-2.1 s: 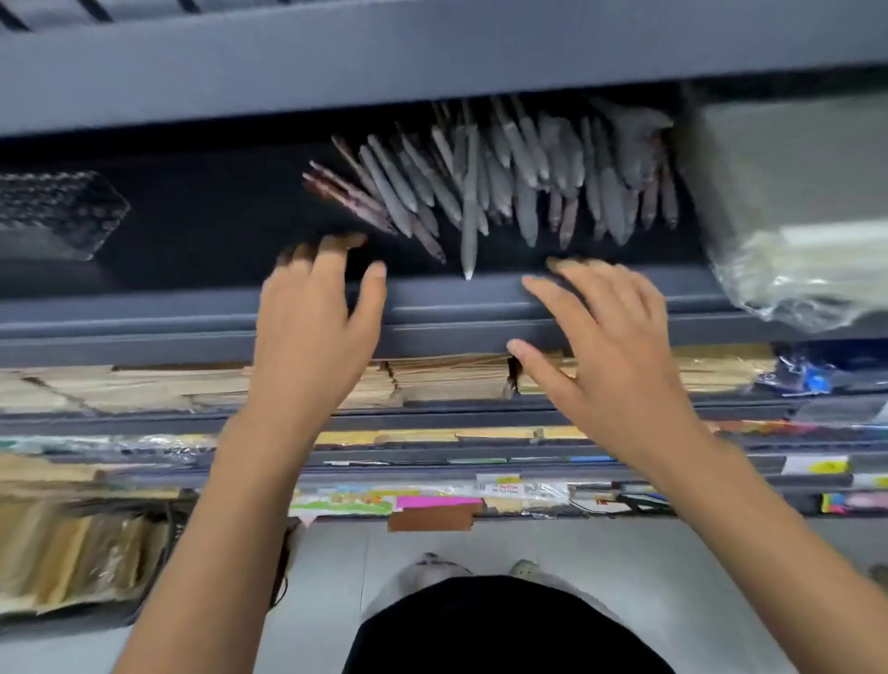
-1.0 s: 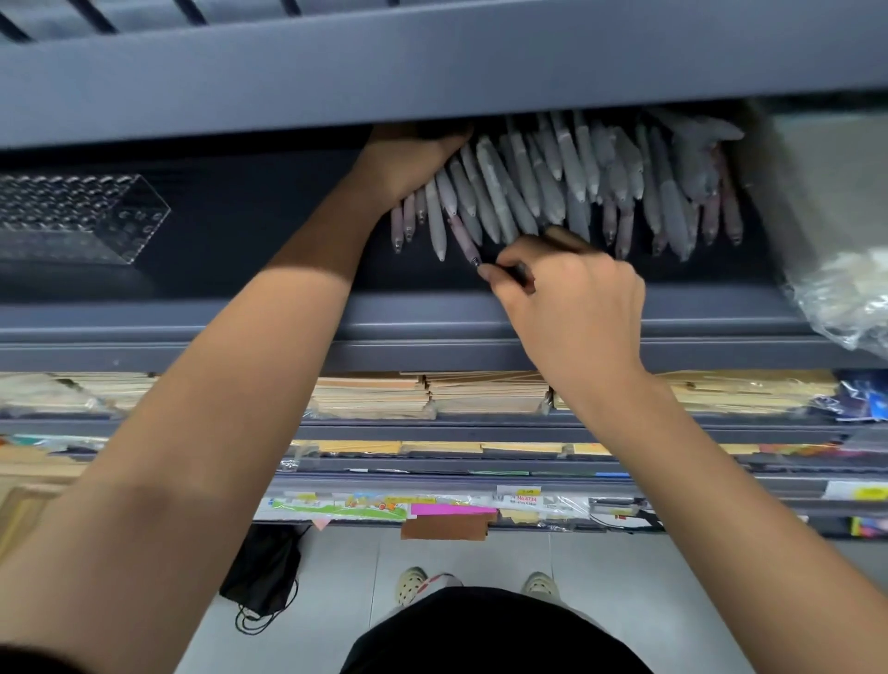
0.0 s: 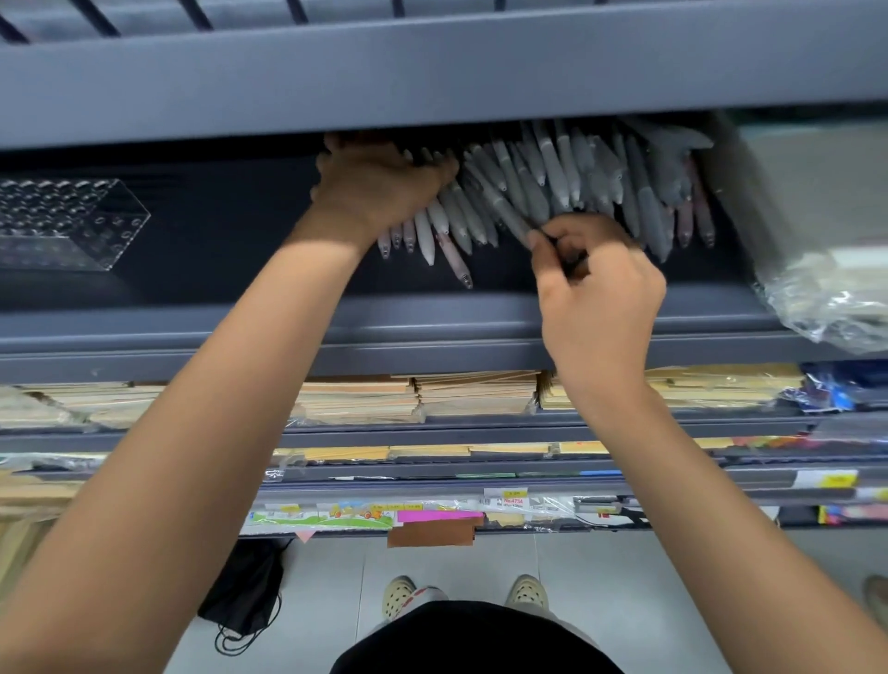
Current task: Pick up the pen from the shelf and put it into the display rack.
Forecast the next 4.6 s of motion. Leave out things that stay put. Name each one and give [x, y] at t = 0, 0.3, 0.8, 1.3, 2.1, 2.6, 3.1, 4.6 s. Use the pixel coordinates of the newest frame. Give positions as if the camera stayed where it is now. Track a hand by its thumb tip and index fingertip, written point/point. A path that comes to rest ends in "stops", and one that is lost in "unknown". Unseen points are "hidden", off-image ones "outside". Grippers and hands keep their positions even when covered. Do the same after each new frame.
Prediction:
bunch of grey and pink pens: [430, 211] [435, 215] [444, 206] [443, 210] [431, 210] [432, 212] [410, 209] outside
grey click pen: [502, 206] [503, 205] [527, 213] [584, 195] [586, 188] [586, 188] [608, 184] outside
pink patterned pen: [452, 254] [451, 253] [441, 255] [429, 257] [419, 257] [401, 260] [387, 269] outside
left hand: [459, 154]/[404, 151] [490, 199]/[430, 181] [477, 212]/[448, 220] [486, 220]/[451, 228] [473, 230]/[439, 239] [442, 216]/[439, 242] [431, 205]/[430, 227] outside
right hand: [542, 231]/[546, 237] [540, 227]/[550, 234] [544, 253]/[548, 219] [598, 250]/[595, 236] [573, 243]/[597, 218] [570, 237]/[586, 205] [578, 223]/[583, 233] outside

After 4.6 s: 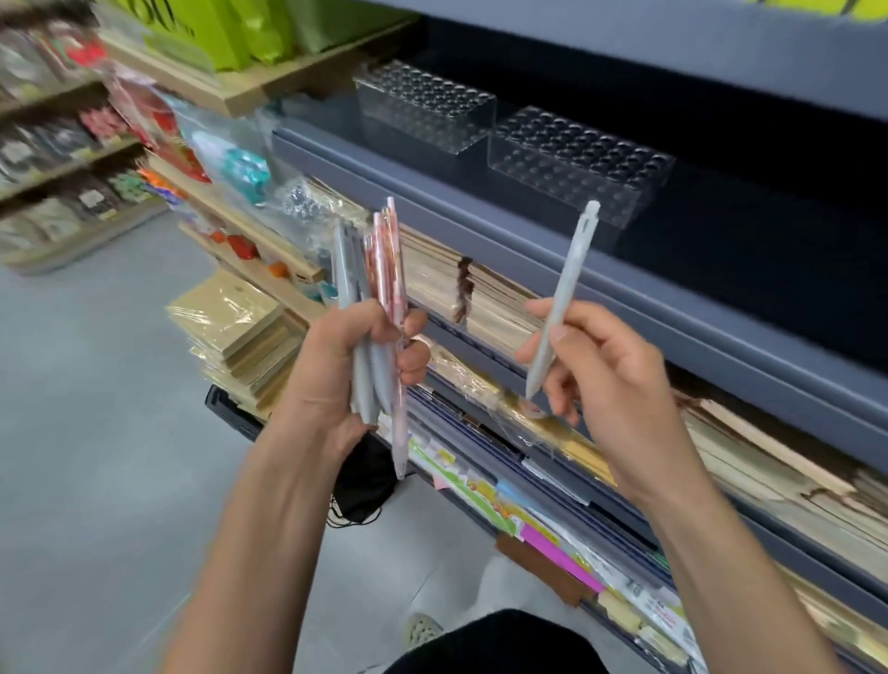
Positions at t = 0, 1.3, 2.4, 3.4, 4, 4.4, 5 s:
bunch of grey and pink pens: [372, 320] [274, 124] [267, 112] [294, 110] [328, 129] [328, 133] [322, 131]
grey click pen: [563, 299] [393, 39] [399, 43] [389, 49] stops
pink patterned pen: [395, 264] [257, 69] [244, 56] [421, 56] [483, 68] [507, 73] [518, 87]
pink patterned pen: [400, 410] [255, 164] [231, 142] [265, 126] [311, 150] stops
left hand: [404, 340]/[407, 302] [284, 131]/[306, 112] [268, 114]/[300, 112] [314, 128]/[313, 114] [345, 135]/[358, 131] [343, 142]/[357, 136] [342, 142]/[352, 137]
right hand: [556, 329]/[524, 311] [410, 42]/[377, 47] [392, 38]/[406, 47] [489, 54]/[463, 44] [549, 76]/[517, 61] [577, 78]/[542, 66] [542, 83]/[551, 91]

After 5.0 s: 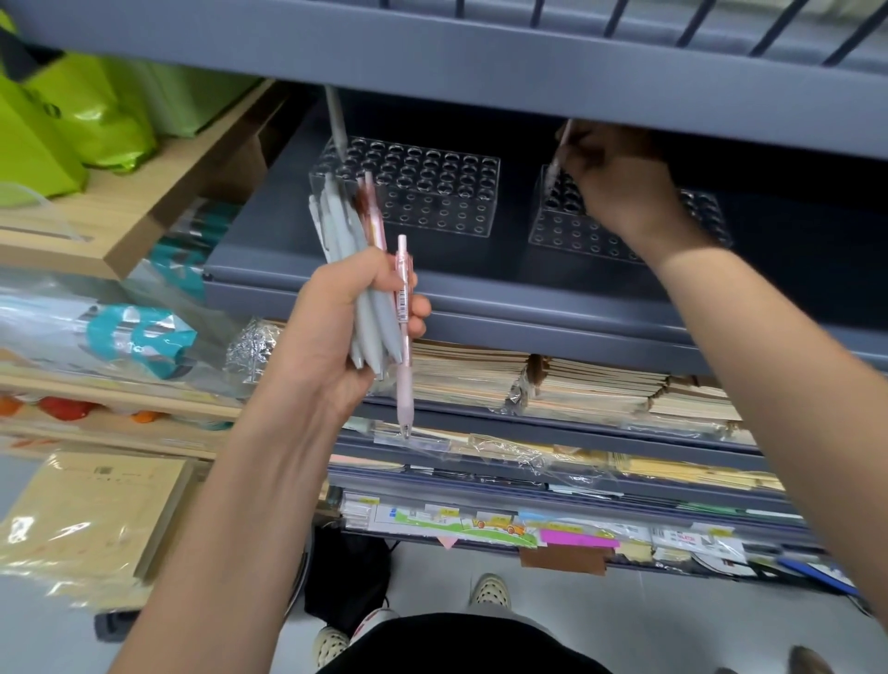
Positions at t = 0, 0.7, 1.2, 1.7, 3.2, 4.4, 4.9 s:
bunch of grey and pink pens: [361, 278] [402, 282] [427, 286] [414, 278] [409, 295] [397, 290] [382, 287]
pink patterned pen: [404, 333] [443, 335] [493, 261] [615, 162] [577, 145] hidden hidden
pink patterned pen: hidden hidden hidden hidden [459, 259] [559, 175] [552, 182]
grey click pen: hidden hidden hidden hidden [448, 249] [435, 254] [427, 250]
left hand: [404, 287]/[410, 274] [437, 292]/[446, 281] [465, 299]/[462, 280] [452, 283]/[444, 270] [442, 288]/[451, 271] [428, 283]/[433, 272] [418, 288]/[432, 286]
right hand: [565, 143]/[561, 147] [436, 254]/[440, 259] [494, 204]/[496, 217] [648, 173]/[657, 146] [467, 208]/[474, 221] [578, 121]/[578, 143] [570, 122]/[561, 153]

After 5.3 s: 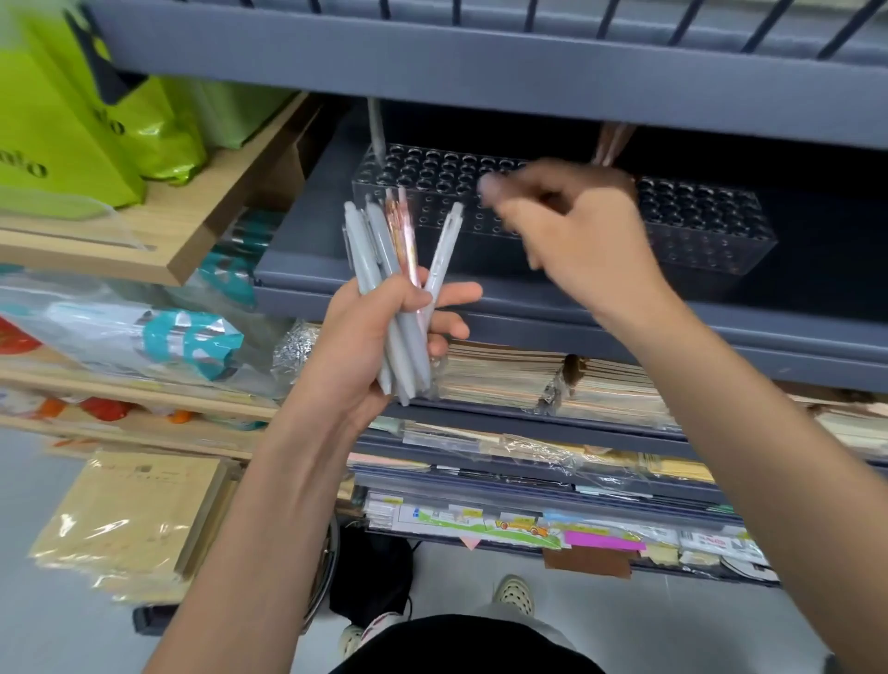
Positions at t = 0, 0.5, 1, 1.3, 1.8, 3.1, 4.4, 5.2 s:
bunch of grey and pink pens: [393, 296] [298, 316] [269, 310] [248, 315] [250, 314] [370, 301] [388, 297] [369, 305]
grey click pen: [440, 264] [397, 235] [413, 142] [388, 128] [375, 132] stops
pink patterned pen: hidden hidden hidden hidden [277, 261] [449, 235] [598, 184] [597, 187]
pink patterned pen: hidden hidden hidden hidden hidden [396, 247] [419, 247] [406, 254]
left hand: [425, 294]/[428, 275] [337, 314]/[338, 305] [307, 284]/[300, 288] [280, 290]/[272, 294] [280, 282]/[282, 291] [408, 278]/[407, 280] [424, 275]/[409, 282] [401, 283]/[405, 300]
right hand: [482, 177]/[489, 216] [409, 180]/[401, 211] [420, 124]/[415, 128] [403, 100]/[396, 118] [375, 97]/[377, 140] [478, 186]/[474, 181] [602, 181]/[607, 174] [613, 200]/[612, 183]

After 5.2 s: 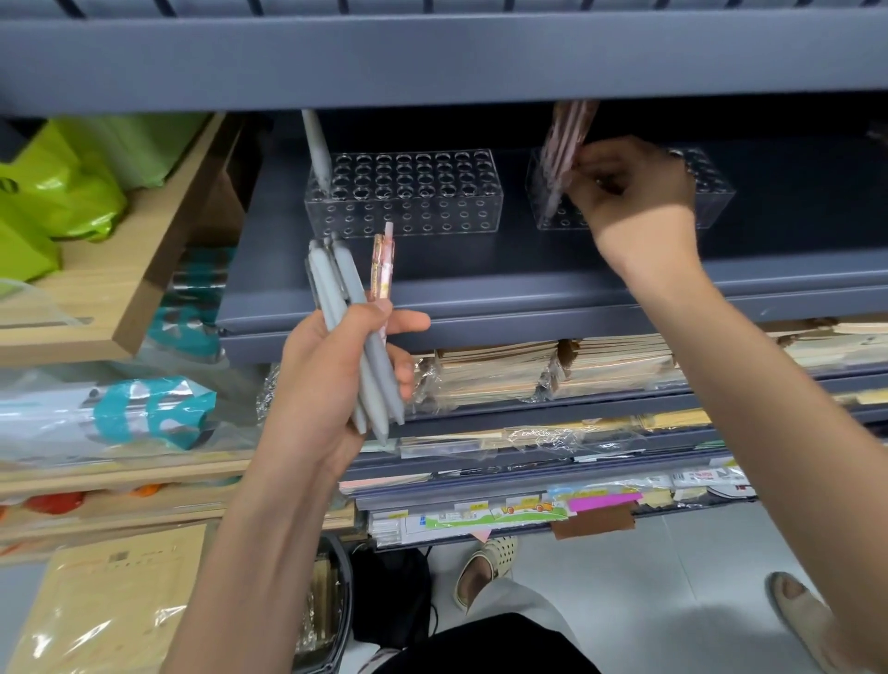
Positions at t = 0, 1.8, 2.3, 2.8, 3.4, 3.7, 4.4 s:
bunch of grey and pink pens: [357, 333] [486, 318] [499, 329] [462, 333] [384, 335] [315, 368] [205, 340]
pink patterned pen: [384, 271] hidden hidden [571, 143] stops
grey click pen: hidden [530, 310] [558, 328] [521, 325] [438, 347] [368, 299] [335, 145]
left hand: [387, 303]/[394, 320] [500, 284]/[499, 290] [520, 291]/[550, 302] [500, 287]/[488, 293] [426, 306]/[450, 322] [349, 335]/[364, 345] [219, 319]/[236, 320]

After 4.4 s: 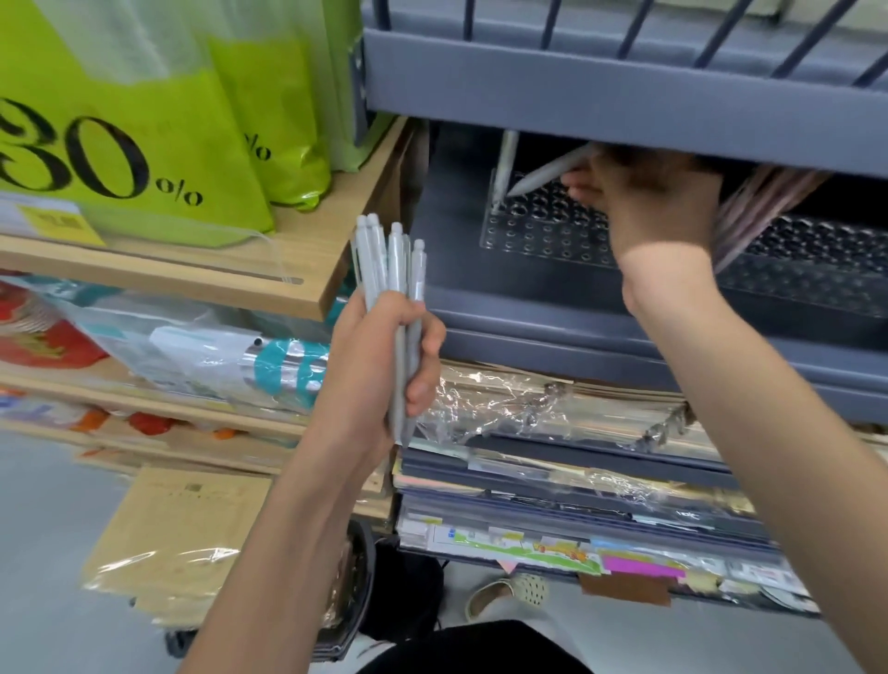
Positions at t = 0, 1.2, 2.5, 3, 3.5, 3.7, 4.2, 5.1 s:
bunch of grey and pink pens: [393, 322] [420, 324] [444, 338] [428, 347] [420, 346] [419, 346] [410, 347] [439, 343]
grey click pen: [555, 170] [514, 171] [514, 171] [514, 171] hidden hidden hidden hidden
grey click pen: [416, 320] [458, 344] [525, 250] [543, 173] [506, 179] [505, 179] [503, 184] [510, 190]
grey click pen: hidden hidden hidden [439, 350] [441, 352] [441, 352] [440, 357] [473, 369]
left hand: [417, 308]/[416, 310] [455, 291]/[460, 297] [467, 312]/[484, 312] [457, 324]/[449, 325] [454, 328]/[452, 338] [455, 329]/[455, 338] [454, 333]/[454, 336] [490, 337]/[497, 329]
right hand: [594, 150]/[596, 153] [457, 264]/[465, 271] [534, 221]/[530, 217] [588, 141]/[588, 145] [513, 129]/[514, 148] [518, 121]/[518, 154] [505, 146]/[516, 154] [489, 283]/[494, 286]

